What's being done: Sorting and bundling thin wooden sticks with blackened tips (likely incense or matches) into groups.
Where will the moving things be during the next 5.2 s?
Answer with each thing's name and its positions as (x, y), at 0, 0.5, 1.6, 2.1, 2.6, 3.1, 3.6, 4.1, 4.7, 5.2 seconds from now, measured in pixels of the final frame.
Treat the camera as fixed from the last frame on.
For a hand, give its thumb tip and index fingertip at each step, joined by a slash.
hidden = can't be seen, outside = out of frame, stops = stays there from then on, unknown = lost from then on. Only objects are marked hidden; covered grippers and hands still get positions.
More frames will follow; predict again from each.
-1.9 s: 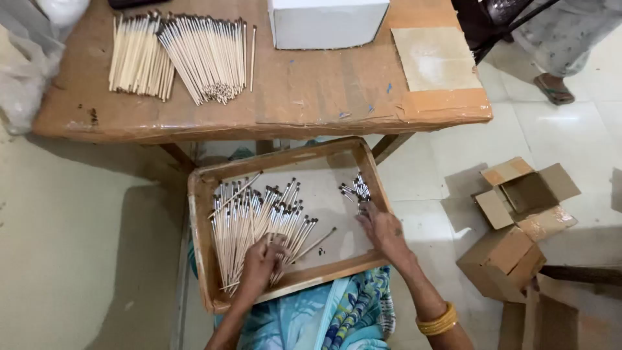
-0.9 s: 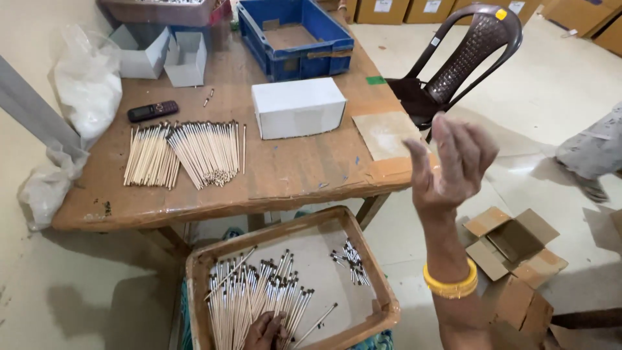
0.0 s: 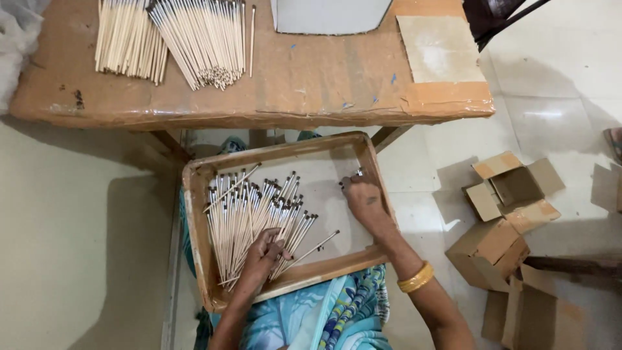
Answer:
bunch of dark-tipped wooden brushes: (253, 222) (253, 222) (253, 222) (253, 222) (253, 222) (253, 222) (253, 222) (253, 222) (253, 222) (268, 229)
single thin wooden brush: hidden hidden (332, 217) (337, 217) (328, 246) (320, 235) (320, 235) hidden hidden hidden
single thin wooden brush: hidden hidden hidden hidden hidden (272, 263) (290, 260) (306, 251) (301, 238) hidden
right hand: (347, 193)/(347, 193) (351, 193)/(352, 191) (338, 206)/(335, 209) (338, 206)/(335, 210) (337, 226)/(338, 225) (354, 200)/(354, 196) (361, 208)/(356, 204) (335, 217)/(333, 217) (320, 215)/(321, 218) (307, 250)/(304, 230)

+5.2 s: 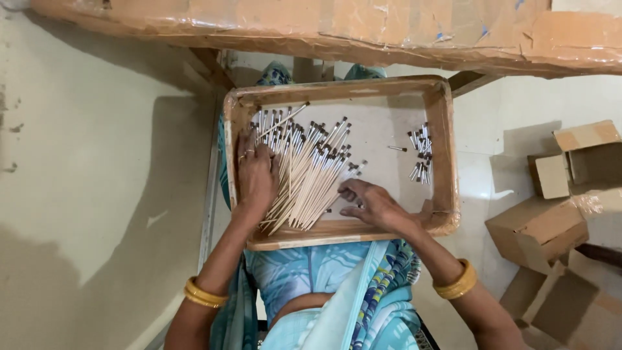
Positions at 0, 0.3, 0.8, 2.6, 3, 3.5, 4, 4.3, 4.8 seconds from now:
bunch of dark-tipped wooden brushes: (299, 175) (299, 171) (299, 166) (294, 154) (321, 162) (319, 157) (315, 151) (310, 152) (307, 148)
single thin wooden brush: hidden hidden hidden hidden hidden (358, 111) (352, 111) (355, 122) (344, 169)
left hand: (274, 157)/(267, 154) (284, 176)/(274, 160) (312, 200)/(284, 149) unknown
right hand: (342, 212)/(342, 188) (323, 200)/(322, 166) (309, 194)/(302, 146) (307, 186)/(304, 172) (306, 188)/(320, 134) (313, 191)/(333, 138) (377, 124)/(368, 106) (385, 128)/(380, 118) (363, 153)/(364, 145)

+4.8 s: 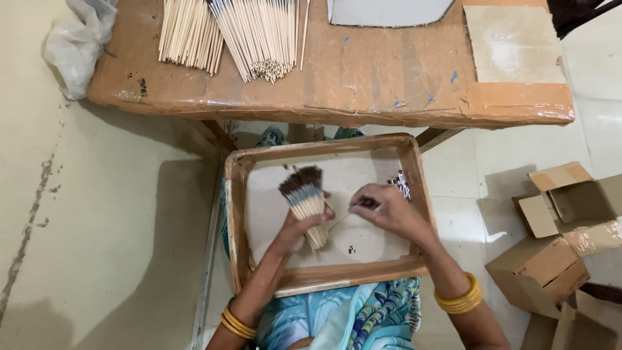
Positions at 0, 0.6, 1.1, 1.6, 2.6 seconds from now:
bunch of dark-tipped wooden brushes: (308, 204) (271, 214) (314, 225) outside (242, 21)
left hand: (323, 217)/(325, 194) (293, 223)/(289, 202) (322, 238)/(318, 217) (245, 8)/outside (232, 174)/(220, 156)
right hand: (356, 206)/(356, 199) (311, 228)/(302, 195) (340, 205)/(353, 170) (336, 203)/(351, 170) (423, 216)/(428, 199)

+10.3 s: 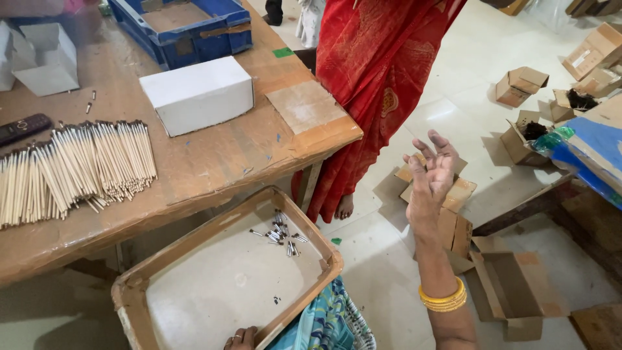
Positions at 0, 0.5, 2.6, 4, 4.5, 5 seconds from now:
right hand: (412, 159)/(434, 137) (399, 155)/(422, 133) (390, 152)/(413, 131) (404, 174)/(424, 154) (424, 194)/(441, 178) (412, 187)/(428, 169)

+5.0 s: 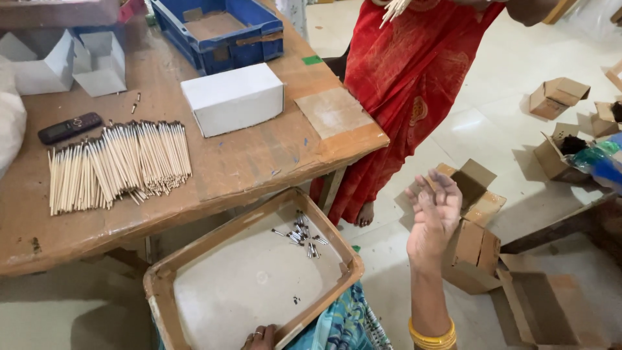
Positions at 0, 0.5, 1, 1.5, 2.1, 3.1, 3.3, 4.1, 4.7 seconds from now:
bundle of plain wooden sticks: (396, 10) (396, 10) (396, 10) (396, 10) (396, 10) (306, 136) (298, 136) (238, 332) (215, 288)
right hand: (425, 195)/(442, 178) (414, 191)/(429, 175) (408, 192)/(421, 175) (405, 192)/(417, 176) (401, 190)/(411, 174) (287, 152)/(313, 125) (261, 164)/(276, 132) (272, 339)/(268, 327) (285, 247)/(292, 241)

